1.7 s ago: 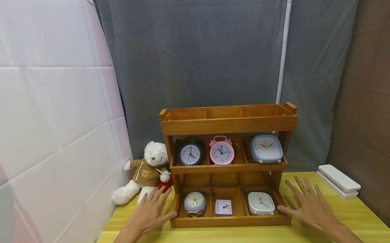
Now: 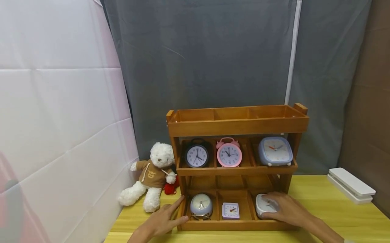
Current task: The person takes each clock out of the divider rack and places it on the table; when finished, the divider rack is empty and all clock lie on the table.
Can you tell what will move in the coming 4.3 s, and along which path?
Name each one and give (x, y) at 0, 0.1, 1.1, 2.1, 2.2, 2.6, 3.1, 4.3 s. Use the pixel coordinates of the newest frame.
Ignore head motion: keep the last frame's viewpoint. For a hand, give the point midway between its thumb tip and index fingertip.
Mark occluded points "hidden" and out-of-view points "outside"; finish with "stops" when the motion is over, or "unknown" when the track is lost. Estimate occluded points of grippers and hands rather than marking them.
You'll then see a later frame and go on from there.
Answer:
white rounded-square clock: (267, 205) (267, 204) (303, 199) (300, 190) stops
right hand: (252, 205) (252, 203) (286, 198) (286, 191) (285, 190) (285, 187) (282, 192) (237, 201)

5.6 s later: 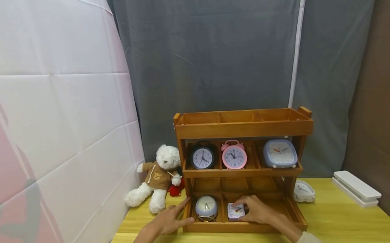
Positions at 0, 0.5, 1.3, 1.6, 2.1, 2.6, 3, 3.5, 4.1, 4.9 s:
small purple square clock: (236, 211) (255, 204) (309, 205) (321, 213) (328, 204) (322, 194) stops
right hand: (225, 213) (244, 204) (296, 205) (308, 212) (317, 204) (311, 193) (307, 194) (293, 198) (259, 199) (213, 197)

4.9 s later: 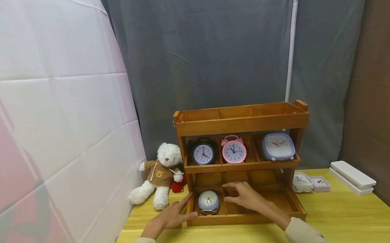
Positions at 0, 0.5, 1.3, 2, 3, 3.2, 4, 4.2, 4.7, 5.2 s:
round pale-blue clock with metal stand: (208, 202) (209, 201) (207, 202) (228, 196) (290, 192) (304, 189) (316, 199) (313, 200) stops
right hand: (215, 192) (199, 196) (194, 200) (214, 195) (274, 192) (288, 189) (301, 197) (299, 198) (296, 195) (296, 188)

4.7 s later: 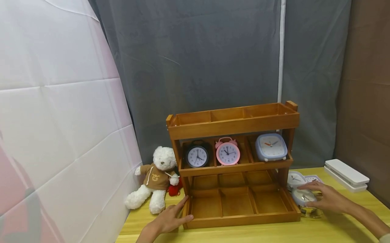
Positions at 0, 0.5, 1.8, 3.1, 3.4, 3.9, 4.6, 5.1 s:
large blue rounded-square clock: (271, 146) (271, 146) (271, 147) (274, 146) (276, 146) (278, 145) (286, 147) (302, 150)
right hand: (291, 195) (290, 187) (262, 151) (260, 150) (262, 150) (265, 149) (274, 151) (291, 155)

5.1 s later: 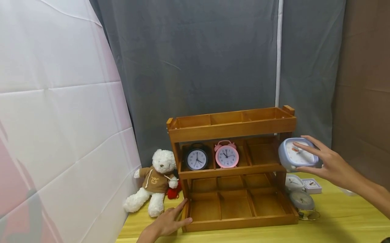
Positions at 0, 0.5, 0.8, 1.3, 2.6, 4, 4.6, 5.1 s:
large blue rounded-square clock: (299, 153) (320, 171) (326, 183) (326, 194) stops
right hand: (288, 158) (308, 176) (312, 185) (312, 194) (302, 177) (236, 153) (219, 151) (220, 150)

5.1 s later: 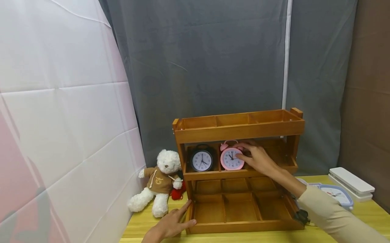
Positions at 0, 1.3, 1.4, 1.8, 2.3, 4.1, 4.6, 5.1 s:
pink twin-bell alarm clock: (232, 159) (263, 166) (269, 169) (303, 187) (326, 223) (354, 234) stops
right hand: (226, 152) (257, 157) (264, 160) (296, 176) (317, 209) (340, 214) (320, 198) (297, 184)

